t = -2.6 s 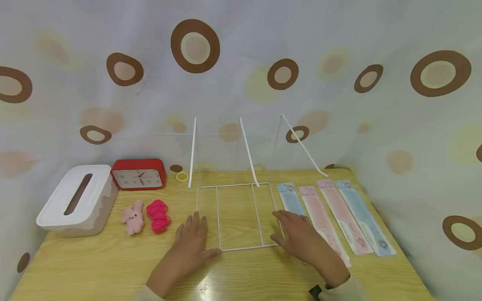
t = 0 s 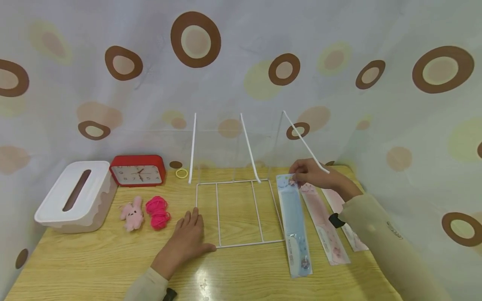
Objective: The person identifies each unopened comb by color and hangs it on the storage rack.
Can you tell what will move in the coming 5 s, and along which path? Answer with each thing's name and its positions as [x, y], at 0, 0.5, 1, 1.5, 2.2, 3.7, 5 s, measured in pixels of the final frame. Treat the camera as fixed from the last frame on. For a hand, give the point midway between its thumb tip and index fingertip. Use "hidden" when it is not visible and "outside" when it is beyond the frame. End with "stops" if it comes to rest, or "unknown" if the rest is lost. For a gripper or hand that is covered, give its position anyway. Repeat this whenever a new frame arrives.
blue packaged comb: [294, 224] [285, 240] [271, 245] [257, 223] [247, 187] [238, 155] [239, 155]
right hand: [295, 175] [292, 189] [285, 192] [273, 178] [265, 152] [262, 131] [311, 192]

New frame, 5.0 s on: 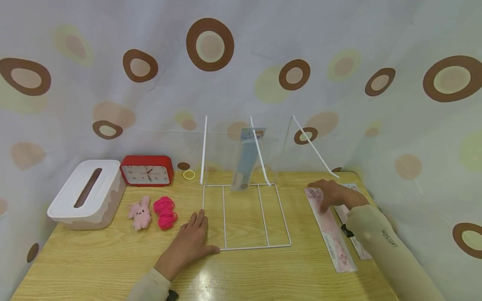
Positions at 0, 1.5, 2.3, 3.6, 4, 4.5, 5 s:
pink packaged comb: [330, 228] [332, 228] [322, 233] [271, 235] [305, 232] [325, 224] [311, 203]
right hand: [317, 197] [322, 196] [322, 185] [293, 183] [328, 182] [350, 177] [336, 166]

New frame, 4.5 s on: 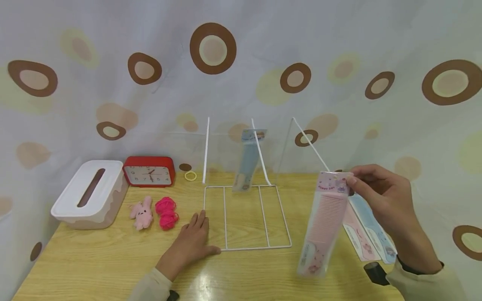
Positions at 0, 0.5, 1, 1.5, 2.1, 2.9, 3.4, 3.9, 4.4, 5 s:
pink packaged comb: [325, 223] [311, 202] [297, 169] [291, 159] [288, 155] stops
pink packaged comb: [355, 227] [355, 227] [355, 227] [355, 227] [355, 227] [355, 227] [346, 221] [349, 231] [358, 232] [355, 230]
right hand: [350, 178] [336, 167] [319, 140] [311, 131] [318, 142] [336, 185] [335, 191] [339, 196] [351, 189] [363, 188]

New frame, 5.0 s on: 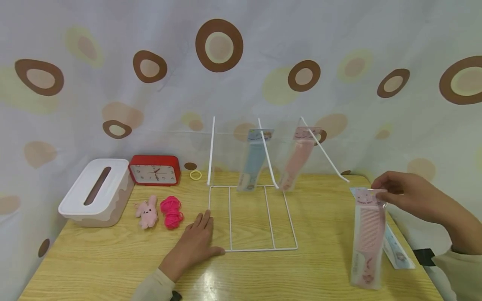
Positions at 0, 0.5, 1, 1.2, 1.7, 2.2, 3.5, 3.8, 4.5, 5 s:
pink packaged comb: [368, 237] [360, 229] [352, 227] [341, 223] [330, 213] [314, 187] [301, 165] stops
right hand: [374, 191] [379, 194] [370, 187] [360, 183] [347, 175] [334, 157] [329, 143] [339, 150] [355, 181] [362, 190]

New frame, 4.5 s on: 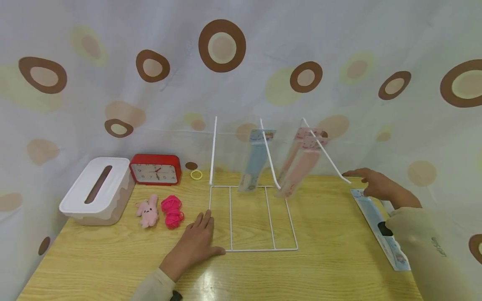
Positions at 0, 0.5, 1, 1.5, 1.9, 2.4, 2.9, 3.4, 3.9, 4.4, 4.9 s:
blue packaged comb: [381, 229] [381, 229] [372, 225] [373, 229] [374, 233] [376, 231] [372, 225] [372, 236] hidden [364, 240] [317, 248]
right hand: [356, 182] [362, 191] [366, 194] [365, 199] [366, 199] [367, 184] [380, 172] [383, 179] [375, 180] [386, 176] [335, 195]

